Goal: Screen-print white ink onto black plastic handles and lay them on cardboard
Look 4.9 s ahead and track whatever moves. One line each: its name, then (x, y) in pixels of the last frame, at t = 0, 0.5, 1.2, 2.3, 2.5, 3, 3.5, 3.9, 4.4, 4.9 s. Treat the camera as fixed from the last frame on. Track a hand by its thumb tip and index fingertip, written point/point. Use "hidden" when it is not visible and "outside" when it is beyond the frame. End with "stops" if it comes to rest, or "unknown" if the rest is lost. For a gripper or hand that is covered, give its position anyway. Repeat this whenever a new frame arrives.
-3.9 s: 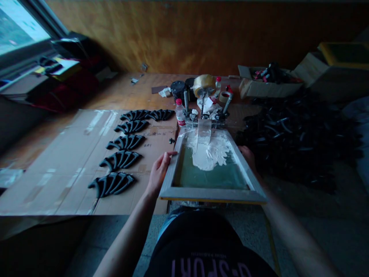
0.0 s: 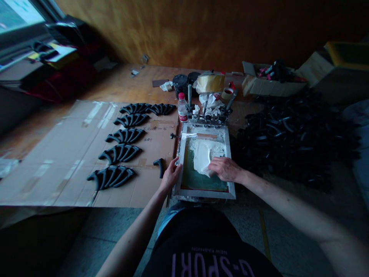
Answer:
aluminium screen-printing frame with yellow edge: (205, 161) (207, 161) (216, 111) stops
small ink-covered squeegee: (211, 166) (205, 144) hidden (194, 117) (194, 117) hidden hidden hidden hidden hidden
white wiping tissue: hidden hidden hidden (229, 118) (231, 122) (246, 141) (219, 171) (232, 163) (206, 168) (214, 170)
black plastic handle: hidden hidden (207, 161) hidden hidden hidden (207, 162) (207, 171) (201, 169) (206, 167)
left hand: (181, 165)/(178, 159) (180, 163)/(178, 156) (167, 123)/(174, 119) unknown
right hand: (214, 167)/(211, 170) (207, 150)/(203, 143) (211, 163)/(215, 160) (230, 116)/(230, 122) unknown

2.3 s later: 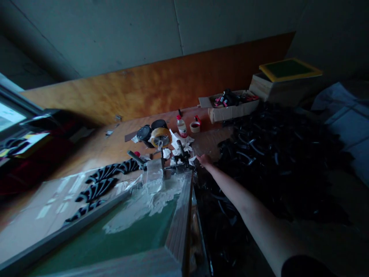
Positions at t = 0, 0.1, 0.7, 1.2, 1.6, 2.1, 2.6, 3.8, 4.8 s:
white wiping tissue: (195, 159) (197, 164) (211, 190) (176, 262) (196, 236) (169, 250) (178, 252) (175, 258) (181, 232)
black plastic handle: (124, 252) (124, 252) (124, 252) (124, 252) (124, 252) (124, 252) (124, 252) (124, 252) (174, 241)
black plastic handle: hidden hidden hidden (145, 265) (163, 265) (162, 255) (168, 249) outside outside

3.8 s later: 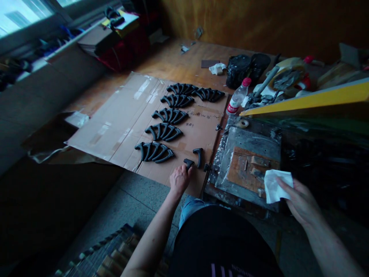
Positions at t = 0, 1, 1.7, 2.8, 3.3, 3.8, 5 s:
aluminium screen-printing frame with yellow edge: (311, 109) (311, 109) (311, 109) (311, 109) (311, 109) (311, 109) (279, 171)
white wiping tissue: (277, 185) (285, 173) (269, 174) hidden hidden hidden hidden
black plastic handle: (199, 156) (256, 173) hidden hidden hidden hidden hidden
left hand: (191, 169)/(186, 172) (256, 183)/(250, 179) (251, 182)/(250, 180) unknown
right hand: (276, 179)/(274, 175) (291, 176)/(284, 164) (270, 184)/(258, 173) (305, 126)/(300, 125) outside outside (318, 162)/(307, 159)

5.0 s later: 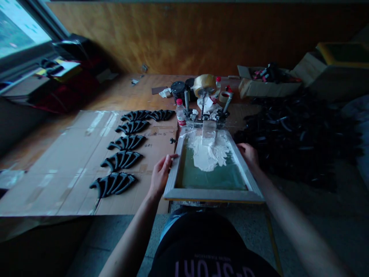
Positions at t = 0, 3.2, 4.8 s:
aluminium screen-printing frame with yellow edge: (210, 162) (210, 164) (220, 123)
left hand: (170, 157)/(177, 156) (172, 159)/(178, 157) (181, 141)/(187, 141)
right hand: (236, 146)/(231, 146) (232, 148)/(227, 146) (213, 164)/(216, 163)

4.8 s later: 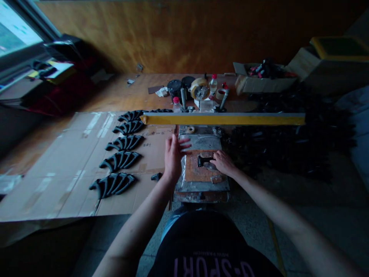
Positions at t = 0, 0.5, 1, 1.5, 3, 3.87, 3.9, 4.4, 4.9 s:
aluminium screen-printing frame with yellow edge: (216, 120) (216, 120) (216, 120) (207, 161) (218, 118) (206, 113) (206, 113) (214, 112) (208, 160)
black plastic handle: (205, 161) (144, 180) (153, 185) stops
black plastic handle: hidden hidden (204, 161) hidden (206, 161) (144, 186) (144, 187) (145, 188) (147, 189)
left hand: (179, 138)/(185, 138) (155, 181)/(156, 189) (160, 137)/(165, 141) (172, 161)/(177, 157) (156, 124)/(169, 122) (149, 186)/(148, 198) (150, 185)/(148, 198) (154, 119)/(169, 120) (174, 170)/(176, 164)
right hand: (211, 160)/(214, 160) (234, 165)/(238, 162) (208, 161)/(204, 160) (231, 144)/(228, 140) (219, 152)/(222, 153) (245, 167)/(239, 164) (246, 165)/(240, 163) (212, 163)/(204, 160) (232, 149)/(228, 150)

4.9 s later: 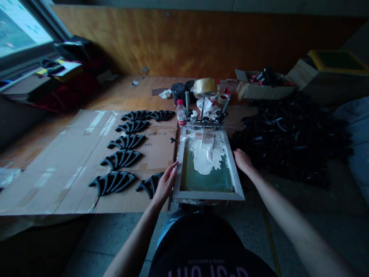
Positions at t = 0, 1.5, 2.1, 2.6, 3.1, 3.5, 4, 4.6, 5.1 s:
aluminium screen-printing frame with yellow edge: (208, 162) (219, 130) (218, 117) (218, 117) (210, 160) (205, 162) (205, 163) (220, 121) (222, 117)
small ink-covered squeegee: (208, 138) (208, 138) (208, 138) (208, 138) (208, 138) (205, 152) (207, 168) hidden hidden
black plastic handle: hidden (206, 162) (142, 187) (141, 191) stops
black plastic handle: hidden hidden hidden (209, 164) hidden hidden hidden (206, 163) (178, 183)
left hand: (176, 169)/(178, 164) (163, 127)/(174, 125) (151, 184)/(156, 189) unknown
right hand: (233, 152)/(229, 152) (220, 150)/(224, 153) (230, 168)/(226, 169) (215, 164)/(207, 160) (234, 147)/(233, 146) (207, 156)/(205, 156) (207, 169)/(205, 168) (223, 147)/(225, 149) (203, 173)/(202, 175)

